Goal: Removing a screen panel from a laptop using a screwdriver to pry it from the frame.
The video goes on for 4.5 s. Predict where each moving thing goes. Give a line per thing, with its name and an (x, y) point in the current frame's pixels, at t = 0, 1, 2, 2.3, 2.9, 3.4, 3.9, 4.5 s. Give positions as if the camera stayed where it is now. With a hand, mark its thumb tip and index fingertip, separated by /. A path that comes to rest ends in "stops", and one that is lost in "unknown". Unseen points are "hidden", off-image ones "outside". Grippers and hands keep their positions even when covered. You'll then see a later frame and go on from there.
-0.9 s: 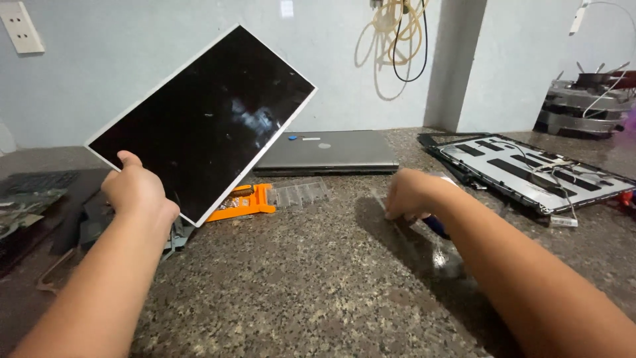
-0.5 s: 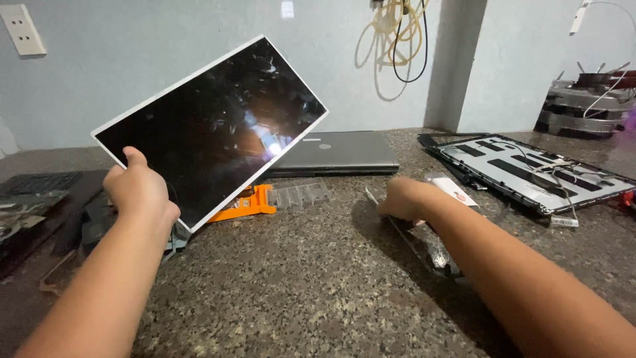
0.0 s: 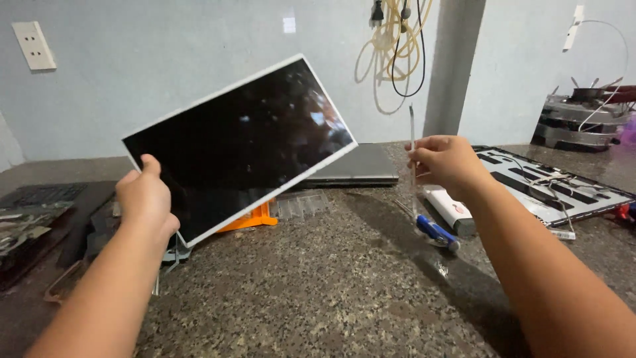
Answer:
black LCD panel with white border: (241, 149) (169, 121) (184, 140) (184, 144) (191, 146) (174, 128) (170, 106) (196, 130)
laptop lid cover with silver lining and black pads: (545, 185) (545, 185) (545, 185) (512, 183) (542, 158) (451, 127) (338, 228) (343, 267)
thin metal hinge bracket: (413, 189) (421, 222) (421, 222) (421, 222) (421, 222) (421, 222) hidden hidden
left hand: (144, 155)/(153, 184) (116, 211)/(82, 185) (109, 180)/(121, 183) (109, 185)/(115, 193) (117, 182)/(119, 191) (112, 192)/(114, 184) (105, 185)/(105, 178) (123, 198)/(103, 185)
right hand: (412, 152)/(405, 153) (396, 198)/(387, 200) (510, 144)/(517, 158) (556, 196)/(581, 210) (567, 203)/(605, 181) (537, 153)/(533, 157) (426, 176)/(417, 190) (412, 191)/(418, 200)

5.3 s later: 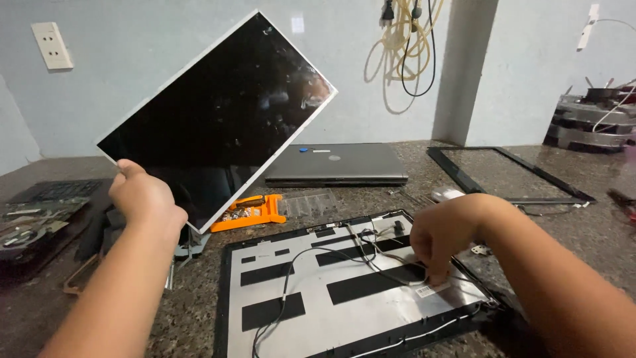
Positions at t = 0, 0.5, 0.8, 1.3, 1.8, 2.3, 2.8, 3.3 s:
black LCD panel with white border: (217, 121) (225, 130) (216, 124) (221, 131) (248, 140) (249, 132) (293, 130) (379, 87)
gray display cable: (390, 268) (384, 183) (377, 201) (387, 226) (392, 249) (391, 252) (388, 251) (383, 245)
left hand: (119, 162)/(120, 177) (126, 167)/(129, 176) (122, 172)/(124, 184) (128, 173)/(132, 184) (147, 171)/(152, 184) (147, 171)/(151, 188) (181, 160)/(183, 178) (240, 148)/(243, 167)
right hand: (437, 281)/(436, 270) (407, 182)/(388, 185) (390, 195)/(388, 188) (391, 179)/(375, 173) (380, 197)/(375, 181) (376, 187)/(377, 199) (380, 168)/(368, 161) (416, 143)/(406, 167)

